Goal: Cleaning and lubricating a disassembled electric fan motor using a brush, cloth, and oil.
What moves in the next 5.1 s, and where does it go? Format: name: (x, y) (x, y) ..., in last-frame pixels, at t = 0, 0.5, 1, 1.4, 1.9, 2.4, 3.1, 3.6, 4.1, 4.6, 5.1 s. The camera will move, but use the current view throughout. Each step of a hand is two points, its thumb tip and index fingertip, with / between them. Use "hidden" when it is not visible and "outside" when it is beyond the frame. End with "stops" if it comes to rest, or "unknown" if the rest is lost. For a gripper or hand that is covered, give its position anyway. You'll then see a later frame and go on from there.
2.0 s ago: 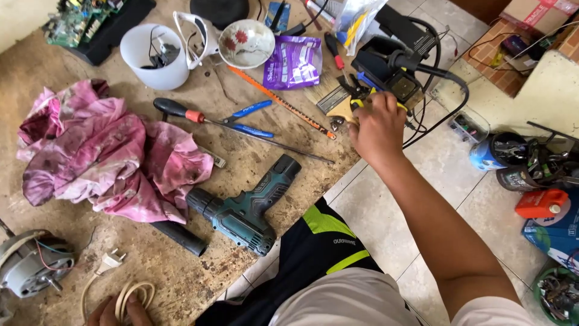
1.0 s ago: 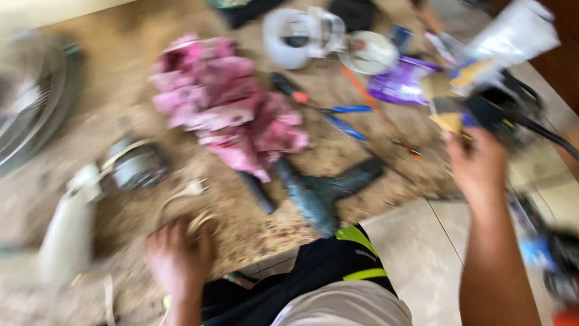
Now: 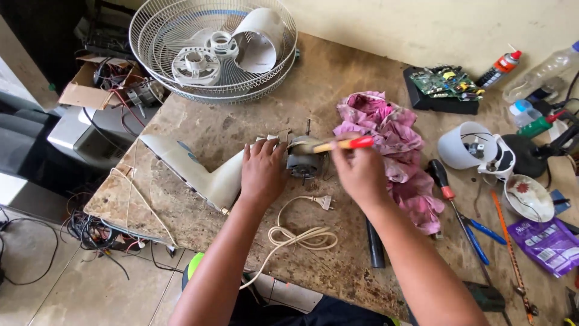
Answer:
wooden paintbrush with red tip: (333, 145) (336, 181) (356, 181) (364, 191) (351, 184) (309, 154) (294, 147) (324, 151) (349, 148) (375, 131) (384, 139)
grey metal fan motor: (305, 158) (307, 157) (306, 159) (308, 158) (311, 128) (312, 111) (308, 108) (309, 105) (310, 106) (310, 110) (317, 131)
white plastic fan stand with cord: (206, 177) (206, 174) (206, 177) (203, 176) (199, 167) (191, 155) (186, 150) (193, 150) (199, 149) (201, 155) (214, 172)
left hand: (284, 173)/(285, 146) (290, 190)/(292, 144) (287, 188)/(301, 145) (305, 182)/(313, 168) (318, 127)/(312, 125) (309, 90)/(311, 86) (302, 96)/(309, 83) (300, 98)/(307, 77) (313, 104)/(305, 74) (313, 112)/(306, 80) (318, 147)/(317, 117)
right hand: (334, 147)/(338, 144) (330, 184)/(336, 180) (352, 184)/(359, 180) (357, 197)/(361, 189) (345, 188)/(346, 179) (305, 171)/(302, 160) (287, 160)/(288, 151) (322, 163)/(320, 150) (341, 156)/(343, 147) (370, 137)/(374, 127) (380, 145)/(381, 136)

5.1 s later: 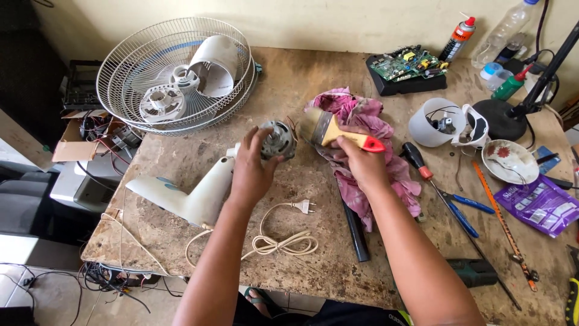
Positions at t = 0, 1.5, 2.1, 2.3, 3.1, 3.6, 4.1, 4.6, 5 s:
wooden paintbrush with red tip: (342, 135) (349, 144) (329, 138) (326, 139) (361, 141) (339, 153) (326, 166) (456, 214) (457, 216)
grey metal fan motor: (276, 141) (289, 180) (286, 175) (286, 175) (287, 170) (290, 171) (284, 172) stops
white plastic fan stand with cord: (193, 199) (183, 209) (185, 217) (186, 215) (177, 214) (188, 222) stops
left hand: (279, 156)/(270, 129) (278, 199)/(282, 161) (271, 192)/(276, 158) (282, 200)/(277, 159) (297, 177)/(276, 140) (294, 186)/(282, 157) (290, 194)/(272, 154) (283, 179)/(289, 175) (278, 177)/(285, 173)
right hand: (339, 142)/(340, 132) (347, 144)/(346, 136) (320, 136)/(327, 133) (328, 135)/(333, 138) (365, 138)/(364, 135) (336, 158)/(336, 149) (328, 169)/(326, 160) (454, 225)/(456, 214) (469, 247)/(452, 220)

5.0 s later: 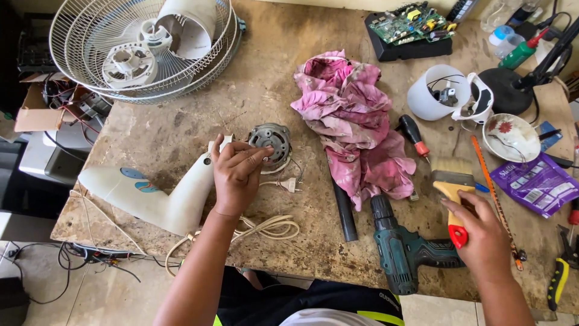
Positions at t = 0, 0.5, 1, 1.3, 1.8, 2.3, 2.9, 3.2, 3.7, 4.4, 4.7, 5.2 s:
grey metal fan motor: (269, 148) (269, 147) (268, 147) (268, 149) (266, 148) (271, 166) (275, 140) (273, 138) (273, 140) (268, 134) (270, 135) (274, 135)
white plastic fan stand with cord: (163, 203) (163, 203) (163, 203) (163, 203) (163, 203) (153, 206) (163, 191) (157, 187) (161, 191) (158, 185) stops
left hand: (263, 155)/(270, 150) (264, 154)/(268, 149) (264, 156)/(270, 153) (264, 157)/(271, 154) (261, 152)/(267, 148) (274, 115)/(270, 113) (271, 104)/(265, 106) (273, 100)/(266, 97) (274, 142)/(268, 117) (267, 121)/(265, 110) (267, 123)/(266, 109) (273, 122)/(271, 110)
right hand: (461, 228)/(447, 200) (306, 161)/(304, 153) (295, 151)/(293, 147) (293, 151)/(292, 148) (295, 151)/(292, 148) (291, 179)/(284, 145) (294, 168)/(292, 155) (321, 136)/(321, 121) (354, 128)/(356, 127) (276, 139)/(276, 126) (278, 137)/(282, 126) (277, 138)/(282, 131)

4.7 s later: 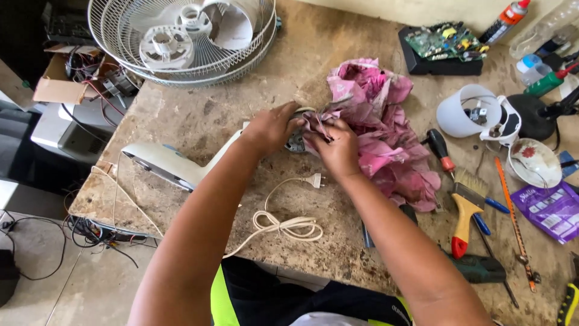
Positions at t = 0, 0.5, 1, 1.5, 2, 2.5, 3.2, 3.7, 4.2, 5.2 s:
white plastic fan stand with cord: (184, 169) (184, 169) (184, 169) (191, 190) (190, 188) (184, 188) (205, 184) stops
green oil bottle with red nozzle: (546, 84) (546, 84) (546, 84) (546, 84) (546, 84) (546, 84) (546, 84) hidden hidden (322, 169)
left hand: (301, 119)/(298, 106) (307, 119)/(303, 107) (308, 120)/(303, 108) (315, 138)/(305, 115) (311, 139)/(304, 115) (311, 135)/(302, 111) (304, 110)/(293, 96) (348, 178)/(346, 158) (334, 182)/(333, 162) (353, 186)/(335, 165)
right hand: (308, 135)/(313, 124) (308, 136)/(314, 130) (322, 139)/(323, 135) (321, 156)/(328, 143) (329, 156)/(326, 150) (434, 168)/(436, 155) (509, 75)/(530, 72) (504, 107)/(521, 107) (532, 58)/(556, 56) (391, 180)/(413, 151)

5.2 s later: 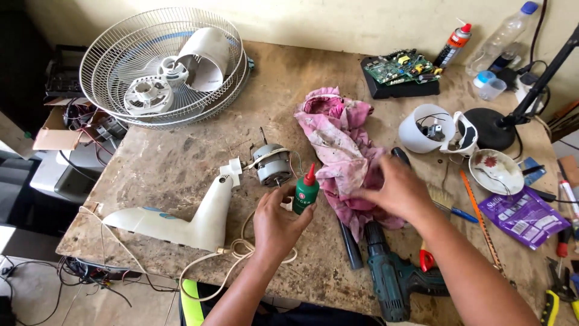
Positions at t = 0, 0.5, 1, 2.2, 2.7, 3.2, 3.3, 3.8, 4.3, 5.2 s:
stained pink cloth: (342, 156) (340, 163) (348, 165) (365, 151) (341, 152) (342, 160) (345, 160) (339, 168) (342, 168) (346, 176)
green oil bottle with red nozzle: (306, 192) (315, 208) (320, 187) (319, 166) (337, 180) (341, 173) (341, 171) (345, 163) (328, 171) (330, 168)
left hand: (311, 208)/(294, 189) (333, 211)/(319, 199) (338, 199)/(323, 181) (332, 189)/(316, 168) (349, 206)/(335, 180) (337, 199)/(335, 175) (330, 198)/(320, 172) (345, 195)/(336, 177) (346, 189)/(325, 170) (335, 173)/(313, 148)
right hand: (350, 199)/(369, 170) (326, 188)/(337, 162) (348, 164)/(344, 160) (419, 145)/(392, 130) (363, 164)/(356, 167) (328, 181)/(340, 163) (348, 164)/(347, 163) (373, 155)/(348, 158) (354, 162)/(351, 175) (361, 167)/(345, 167)

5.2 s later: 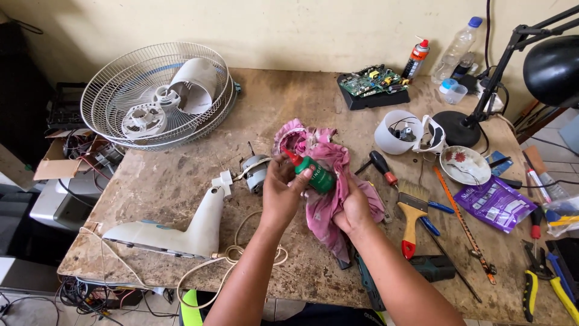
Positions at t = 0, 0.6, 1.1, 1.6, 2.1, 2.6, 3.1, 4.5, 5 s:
grey metal fan motor: (256, 173) (256, 173) (256, 173) (256, 173) (256, 173) (256, 173) (256, 173) (266, 182) (266, 183)
white plastic fan stand with cord: (184, 235) (184, 235) (184, 235) (184, 235) (184, 235) (184, 235) (184, 235) (155, 239) (150, 240)
stained pink cloth: (330, 181) (326, 183) (328, 183) (313, 187) (311, 191) (346, 116) (309, 144) (311, 136) (311, 136)
green oil bottle with red nozzle: (313, 173) (306, 172) (303, 176) (308, 214) (305, 231) (300, 224) (298, 223) (313, 193) (302, 183)
left hand: (313, 173)/(293, 153) (295, 167)/(287, 157) (309, 192)/(284, 167) (313, 223)/(293, 191) (319, 239)/(290, 217) (310, 232)/(285, 210) (259, 194)/(250, 184) (261, 148)/(260, 145) (261, 172)/(262, 140)
right hand: (338, 167)/(324, 169) (330, 183)/(330, 178) (323, 182)/(318, 181) (315, 221)/(312, 203) (320, 233)/(317, 228) (363, 55)/(363, 58) (326, 173)/(322, 155) (315, 214)/(318, 188) (311, 202)/(313, 180)

